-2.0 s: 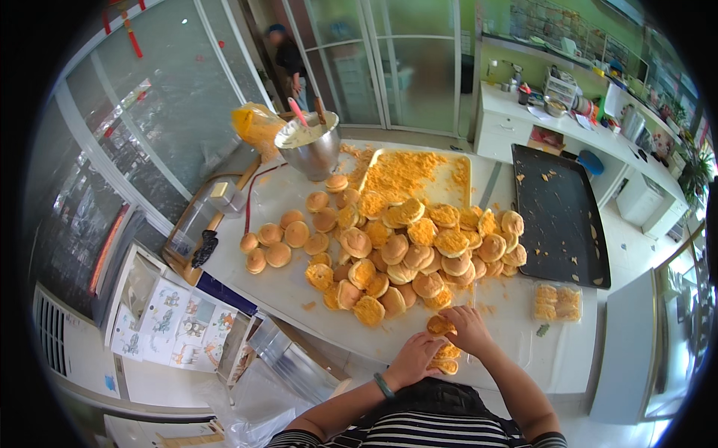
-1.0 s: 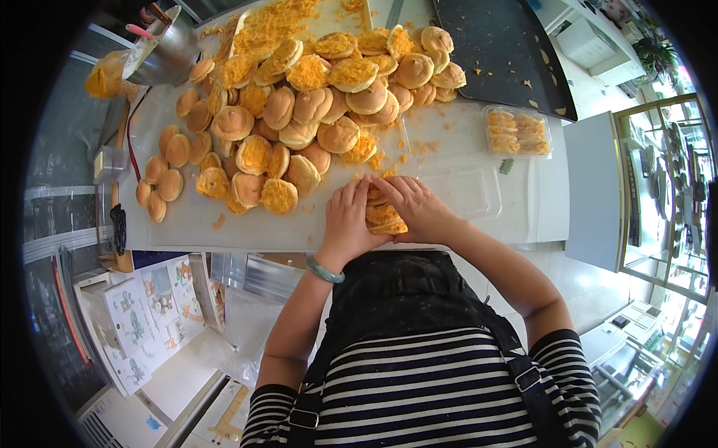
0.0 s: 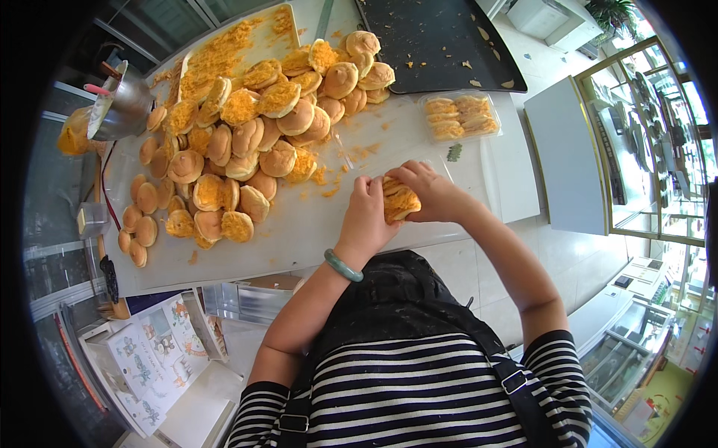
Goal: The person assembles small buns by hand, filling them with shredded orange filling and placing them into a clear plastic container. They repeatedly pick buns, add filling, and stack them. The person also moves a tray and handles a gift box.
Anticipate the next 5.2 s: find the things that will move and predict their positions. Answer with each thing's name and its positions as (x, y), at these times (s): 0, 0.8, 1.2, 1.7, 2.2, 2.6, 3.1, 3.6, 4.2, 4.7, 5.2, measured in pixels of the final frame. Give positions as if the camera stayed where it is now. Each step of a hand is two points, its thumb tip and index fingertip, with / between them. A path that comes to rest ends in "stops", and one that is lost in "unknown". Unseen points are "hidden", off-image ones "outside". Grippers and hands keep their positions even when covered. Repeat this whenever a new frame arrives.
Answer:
floss-topped bun: (278, 99) (278, 99) (287, 122) (320, 224) (329, 226) (331, 246) (342, 239) (347, 236) (341, 232) (348, 232) (354, 245)
floss-topped bun: hidden hidden hidden hidden (304, 116) (327, 201) (340, 202) (337, 204) (342, 217) (347, 218) (354, 230)
floss-topped bun: (296, 116) (296, 116) (296, 116) (296, 116) (296, 116) (296, 116) (296, 116) (296, 116) (296, 116) (302, 152) (315, 196)
left hand: (399, 218)/(382, 172) (341, 245)/(314, 205) (321, 239)/(283, 199) (327, 242)/(309, 209) (330, 242)/(322, 214) (330, 260)/(322, 236) (339, 255)/(332, 232) (344, 248)/(337, 228) (340, 239)/(320, 197) (343, 245)/(331, 212) (347, 257)/(337, 224)
right hand: (408, 216)/(389, 174) (302, 119)/(309, 81) (299, 147)/(292, 99) (339, 235)/(314, 203) (309, 129)/(303, 102) (335, 213)/(318, 181) (349, 211)/(324, 183) (341, 218)/(321, 195) (345, 207)/(327, 195) (320, 161)/(316, 141) (344, 201)/(313, 177)

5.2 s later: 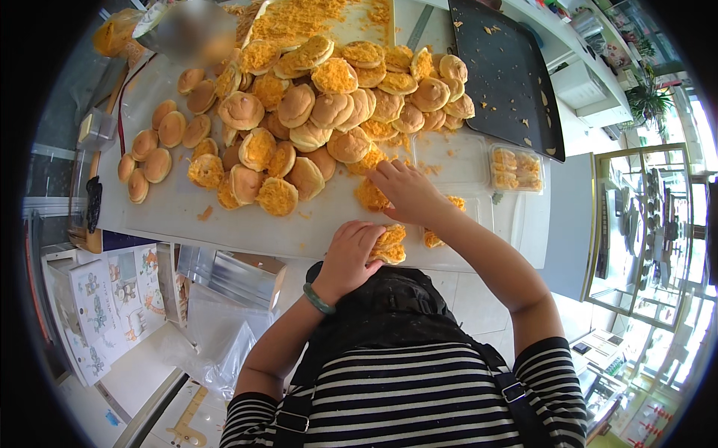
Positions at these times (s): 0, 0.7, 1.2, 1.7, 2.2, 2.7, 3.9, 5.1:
floss-topped bun: (389, 252) (382, 248) (376, 247) (462, 237) (456, 229) (451, 235) hidden hidden
floss-topped bun: (390, 237) (379, 235) (374, 235) (461, 225) (458, 218) (454, 222) hidden hidden
floss-topped bun: (374, 194) (384, 220) (377, 223) (468, 212) (462, 209) (457, 207) hidden hidden
clear plastic clamshell container: (460, 213) (460, 213) (460, 213) (460, 213) (460, 213) (437, 219) (466, 223) (523, 164)
left hand: (378, 262)/(384, 228) (378, 256)/(370, 214) (375, 254)/(369, 210) (453, 243)/(462, 195) (454, 240)/(458, 202) (399, 155)/(391, 137) (444, 247)/(448, 192) (478, 134)/(470, 136)
right hand: (391, 208)/(369, 174) (392, 242)/(380, 207) (391, 257)/(376, 210) (471, 247)/(468, 202) (467, 235)/(474, 200) (469, 241)/(471, 224) (473, 199)/(469, 197) (541, 183)/(543, 175)

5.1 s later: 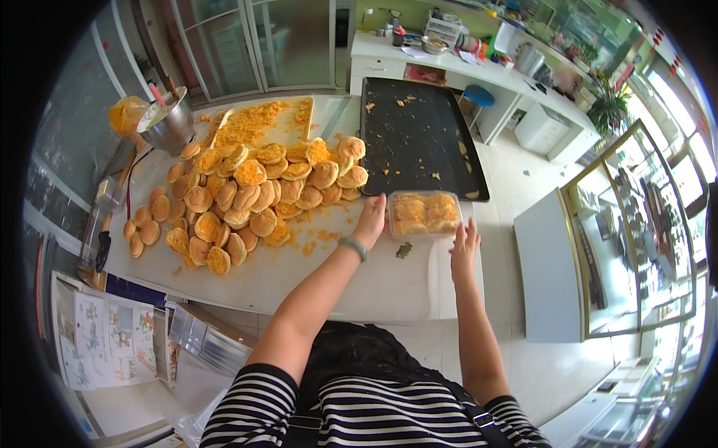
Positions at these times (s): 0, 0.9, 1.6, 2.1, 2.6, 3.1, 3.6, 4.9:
black baking tray: (418, 137) (418, 137) (427, 139) (432, 126) (411, 103) (359, 47) (294, 34) (168, 40)
left hand: (382, 198)/(382, 203) (444, 326)/(452, 313) (444, 197)/(455, 205) (471, 185)/(480, 191) (416, 147)/(406, 155) (369, 81)/(368, 88) (266, 49)/(273, 50) (156, 59)/(156, 60)
right hand: (460, 228)/(468, 221) (453, 360)/(463, 347) (552, 308)/(557, 297) (502, 172)/(497, 169) (449, 105)/(445, 111) (394, 51)/(391, 58) (323, 29)/(321, 35) (191, 16)/(183, 24)

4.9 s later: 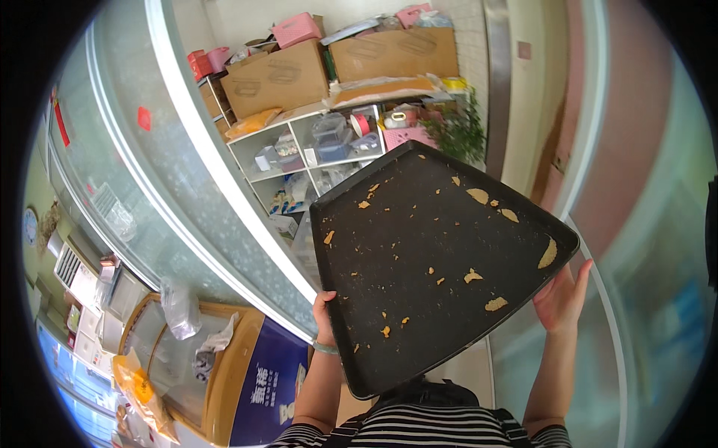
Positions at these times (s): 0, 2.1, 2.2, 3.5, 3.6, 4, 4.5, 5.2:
black baking tray: (432, 258) (311, 116) (310, 117) (320, 116) (319, 120) (322, 123) (322, 123) hidden
bag of orange floss: (254, 122) (300, 98) (300, 97) (333, 100) (333, 100) (333, 100) (333, 100) hidden
left hand: (328, 292)/(347, 280) (307, 132)/(301, 130) (308, 130)/(301, 129) (317, 127)/(321, 129) (315, 124)/(319, 128) (358, 203)/(350, 216) (434, 259)/(428, 276) outside
right hand: (590, 260)/(547, 241) (305, 89)/(308, 89) (307, 91)/(309, 90) (352, 125)/(352, 109) (354, 127)/(354, 110) (378, 191)/(367, 184) (414, 251)/(409, 259) (464, 433)/outside

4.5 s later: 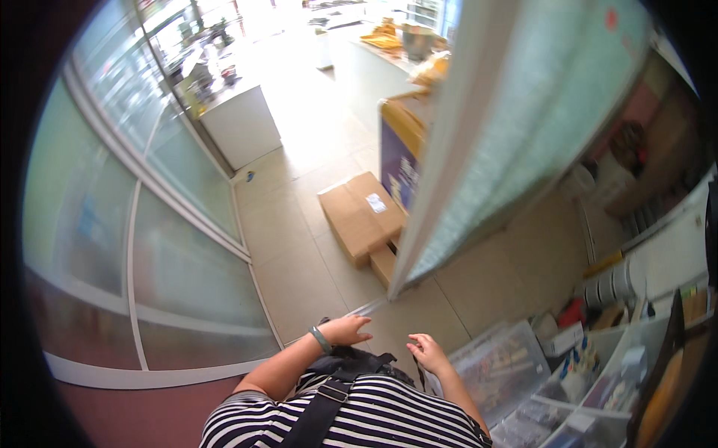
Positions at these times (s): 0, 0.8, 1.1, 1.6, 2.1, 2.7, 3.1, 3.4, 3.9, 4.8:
left hand: (371, 338)/(370, 319) (269, 154)/(287, 167) (252, 100)/(254, 99) (263, 77)/(259, 74) (296, 47)/(296, 46) (327, 23)/(330, 22) (347, 24)/(352, 26) (362, 22)/(365, 24) (414, 21)/(419, 23) (457, 34)/(459, 32)
right hand: (407, 346)/(409, 337) (262, 165)/(263, 150) (293, 125)/(299, 119) (306, 94)/(308, 96) (325, 40)/(325, 38) (339, 38)/(345, 35) (351, 26)/(355, 24) (381, 21)/(385, 19) (389, 28)/(394, 28) (422, 27)/(421, 25)

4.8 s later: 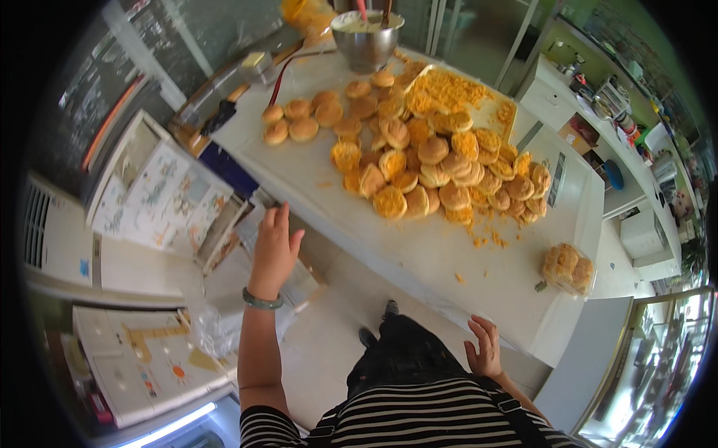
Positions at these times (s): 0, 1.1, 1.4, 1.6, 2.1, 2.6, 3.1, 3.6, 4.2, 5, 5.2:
clear plastic clamshell container: (568, 267) (568, 267) (568, 267) (568, 267) (568, 267) (568, 267) (580, 230) stops
clear plastic clamshell container: (309, 81) (324, 71) (324, 59) (318, 44) (296, 16) (407, 72) (553, 294) (528, 295) (536, 277) stops
floss-topped bun: hidden hidden hidden hidden hidden (457, 122) (457, 122) (457, 122) (457, 122) (452, 119) (474, 150)
left hand: (298, 232)/(286, 204) (325, 88)/(324, 89) (313, 69)/(313, 66) (303, 54)/(303, 50) (271, 30)/(273, 24) (330, 100)/(343, 92) (487, 343)/(504, 341) (494, 341)/(503, 334) (427, 244)/(431, 238) (424, 214)/(430, 204) (435, 178)/(460, 192)
right hand: (464, 342)/(469, 323) (406, 249)/(419, 225) (400, 249)/(412, 225) (399, 249)/(411, 224) (405, 253)/(416, 234) (567, 298)/(553, 309) (586, 230)/(574, 259) (575, 273)/(570, 265) (453, 201)/(459, 190) (462, 118)/(470, 120) (488, 162)/(492, 163)

